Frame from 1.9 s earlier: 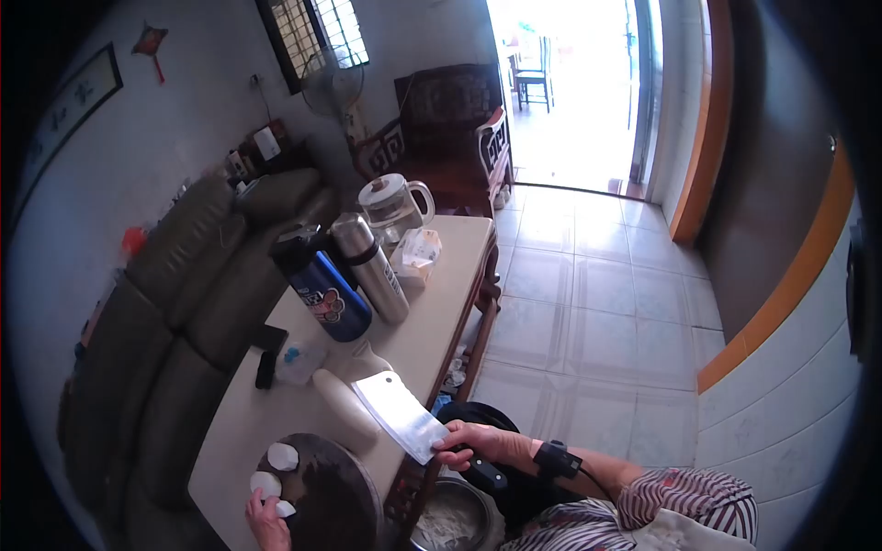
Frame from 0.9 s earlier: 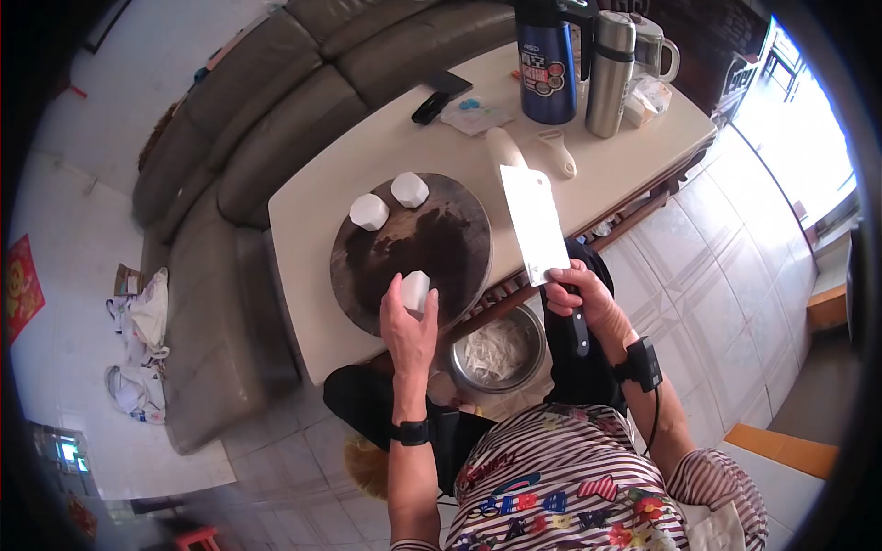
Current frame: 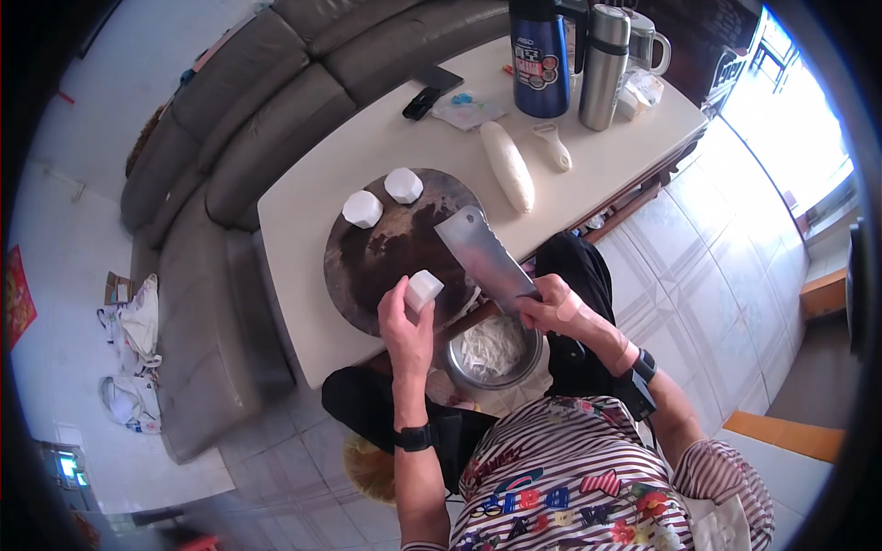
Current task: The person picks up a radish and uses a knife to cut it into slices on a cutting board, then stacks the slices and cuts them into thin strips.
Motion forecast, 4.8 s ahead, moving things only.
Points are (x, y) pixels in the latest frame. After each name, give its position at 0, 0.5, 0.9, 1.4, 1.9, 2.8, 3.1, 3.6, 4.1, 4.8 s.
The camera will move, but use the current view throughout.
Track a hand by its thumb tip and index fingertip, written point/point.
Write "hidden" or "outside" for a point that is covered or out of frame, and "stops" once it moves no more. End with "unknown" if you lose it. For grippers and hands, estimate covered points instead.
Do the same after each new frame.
steel cleaver with black handle: (489, 262) (479, 263) (456, 266) (440, 285) (436, 286) (458, 261) (458, 272) (456, 273) stops
left hand: (429, 304)/(404, 277) (439, 299)/(410, 287) (439, 294)/(435, 284) (438, 294)/(431, 293) (440, 296)/(433, 299) (405, 284)/(405, 286) (410, 289)/(402, 280) (424, 302)/(426, 287) (430, 297)/(396, 277) (436, 294)/(425, 280)
right hand: (518, 303)/(532, 322) (515, 305)/(519, 310) (523, 304)/(519, 292) (510, 312)/(505, 303) (509, 310)/(502, 296) (503, 297)/(503, 296) (506, 306)/(509, 303) stops

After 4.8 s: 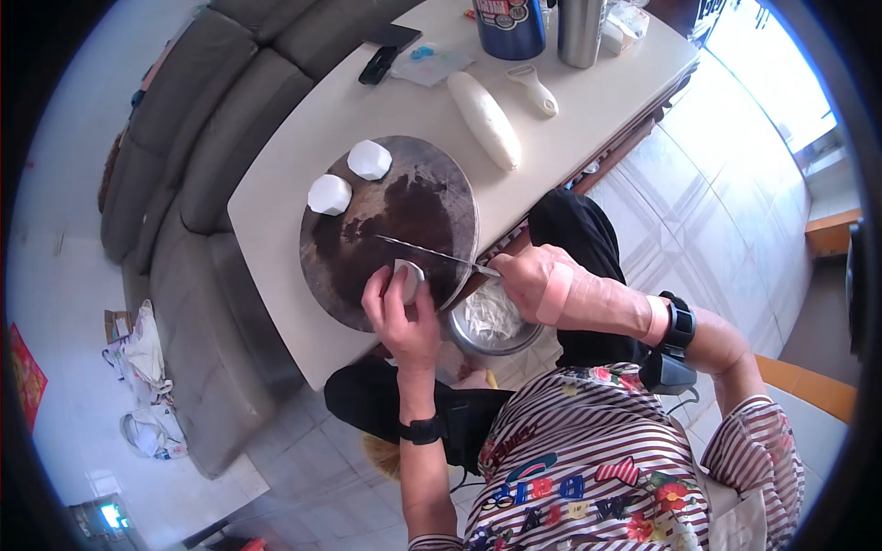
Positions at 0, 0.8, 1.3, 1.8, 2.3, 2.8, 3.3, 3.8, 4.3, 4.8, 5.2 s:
steel cleaver with black handle: (434, 253) (420, 264) (387, 253) (399, 245) (398, 251) (388, 252) (397, 253) (447, 222) (464, 238) (494, 224) (480, 237)
peeled white radish half-round chunk: (408, 280) (412, 276) (414, 275) (412, 276) (414, 275) (416, 275) (402, 278) (390, 281) stops
stack of thin white radish slices: hidden hidden hidden hidden hidden hidden hidden (409, 284) (441, 271) (429, 243) (434, 255)
left hand: (421, 280)/(407, 267) (411, 278)/(403, 267) (413, 278)/(404, 267) (414, 278)/(404, 268) (415, 278)/(405, 268) (416, 278)/(404, 267) (403, 279)/(395, 272) (419, 281)/(408, 269) (439, 271)/(431, 254) (433, 239)/(420, 224) (434, 248)/(426, 236)
right hand: (515, 292)/(510, 278) (516, 298)/(504, 280) (461, 299)/(454, 283) (469, 280)/(477, 275) (481, 295)/(491, 293) (471, 298)/(461, 290) (466, 277)/(460, 270) (491, 241)/(506, 255) (513, 264)/(522, 279) (529, 264)/(539, 276) (515, 265)/(513, 271)

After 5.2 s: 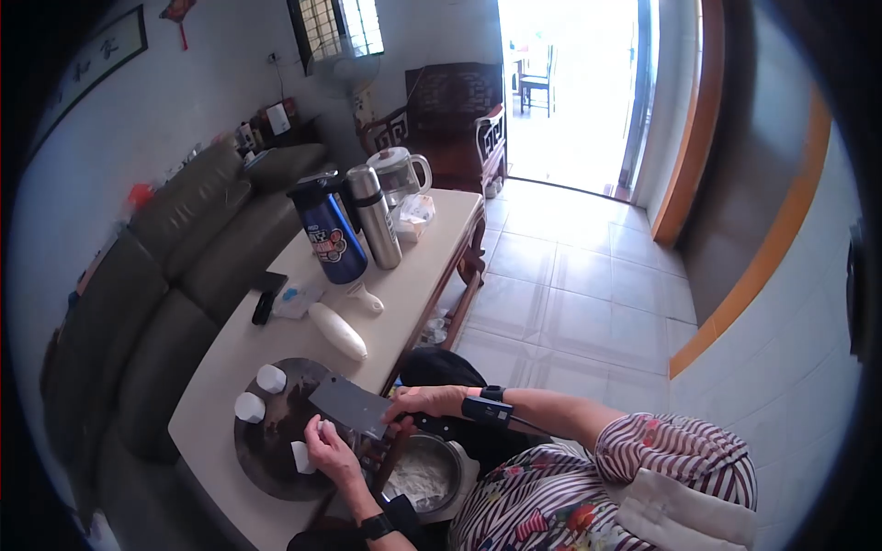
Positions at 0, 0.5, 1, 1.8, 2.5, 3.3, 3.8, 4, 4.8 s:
steel cleaver with black handle: (353, 408) (356, 406) (358, 403) (349, 401) (342, 412) (328, 415) (326, 417) (313, 416) (320, 409)
stack of thin white radish slices: (327, 428) (328, 424) (323, 423) (337, 414) (337, 412) (336, 412) (333, 412) (332, 410) (339, 414)
left hand: (325, 423)/(317, 417) (328, 424)/(318, 415) (335, 423)/(323, 411) (340, 425)/(338, 415) stops
right hand: (384, 418)/(386, 423) (382, 422)/(392, 428) (397, 420)/(402, 418) (404, 411)/(397, 400) (399, 427)/(389, 417) (381, 433)/(374, 422) (381, 432)/(374, 422) (360, 434)/(355, 424) (365, 427)/(363, 418)

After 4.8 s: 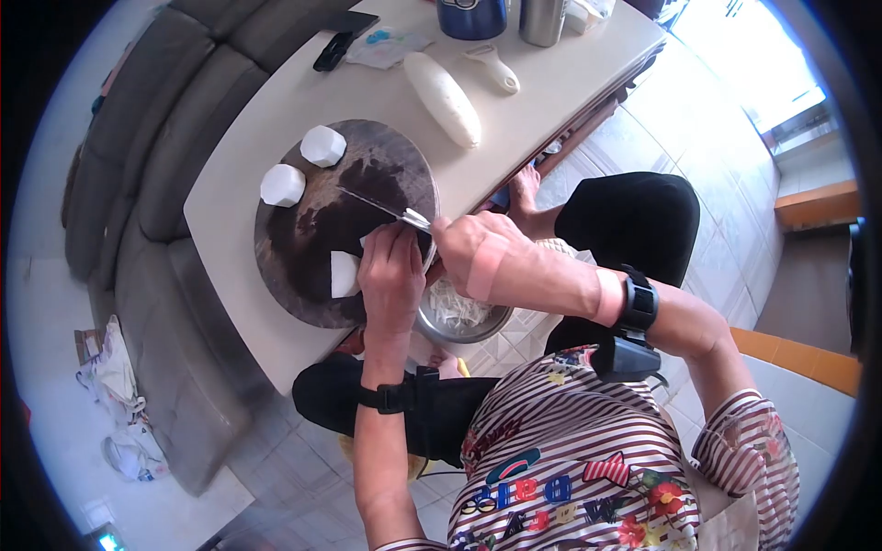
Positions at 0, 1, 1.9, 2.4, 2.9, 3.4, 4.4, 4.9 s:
steel cleaver with black handle: (389, 211) (391, 210) (389, 166) (408, 136) (435, 116) (455, 116) (464, 113) (465, 113)
stack of thin white radish slices: (413, 220) (417, 219) (417, 218) (417, 218) (427, 220) (474, 272) hidden hidden
left hand: (411, 242)/(409, 230) (410, 240)/(411, 232) (391, 226)/(373, 209) (400, 223)/(388, 200) (418, 225)/(426, 210) (469, 280)/(472, 266) (435, 251)/(433, 234) (380, 248)/(373, 235)
right hand: (451, 258)/(452, 243) (473, 264)/(480, 260) (445, 191)/(455, 205) (456, 174)/(465, 188) (477, 154)/(485, 175) (494, 162)/(494, 176) (506, 158)/(501, 169) (503, 160)/(510, 173)

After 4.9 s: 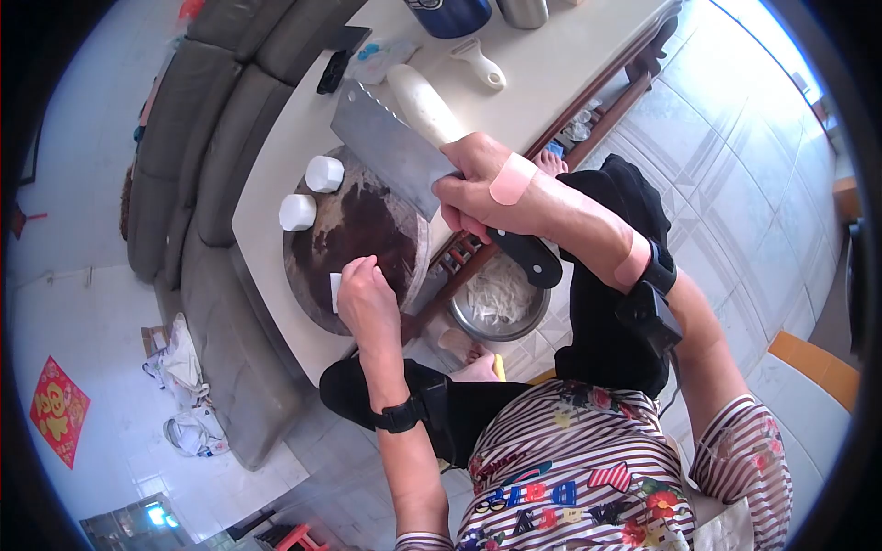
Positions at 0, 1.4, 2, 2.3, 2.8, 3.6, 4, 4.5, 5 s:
steel cleaver with black handle: (393, 150) (371, 246) (386, 269) (395, 260) (406, 259) (405, 260) (403, 264) stops
left hand: (373, 268)/(367, 257) (389, 263)/(386, 260) (402, 280)/(393, 267) (406, 281)/(395, 268) (414, 281)/(400, 272) (412, 281)/(398, 270) stops
right hand: (440, 190)/(454, 200) (457, 272)/(460, 260) (474, 261)/(464, 252) (475, 244)/(460, 232) (470, 237)/(454, 225) (463, 242)/(451, 227) (468, 243)/(456, 235) (478, 247)/(451, 235) (474, 248)/(451, 238)

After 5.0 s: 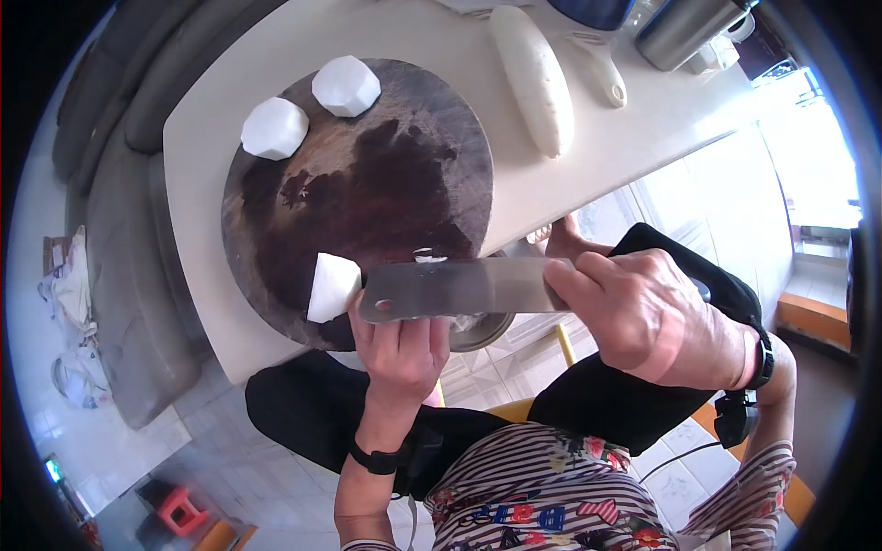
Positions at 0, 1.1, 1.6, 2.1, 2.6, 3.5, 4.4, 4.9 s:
steel cleaver with black handle: (464, 288) (474, 290) (469, 290) (480, 270) (486, 268) (493, 246) (503, 347) (514, 345)
left hand: (433, 300)/(426, 283) (434, 299)/(426, 284) (435, 298)/(424, 283) (435, 293)/(421, 268) (436, 294)/(420, 264) (426, 296)/(420, 276) (413, 366)/(412, 345) (419, 371)/(440, 346)
right hand: (593, 308)/(579, 287) (600, 315)/(580, 298) (603, 318)/(586, 297) (615, 300)/(579, 280) (613, 303)/(593, 290) (622, 287)/(613, 285) (625, 351)/(615, 347) (607, 363)/(610, 360)

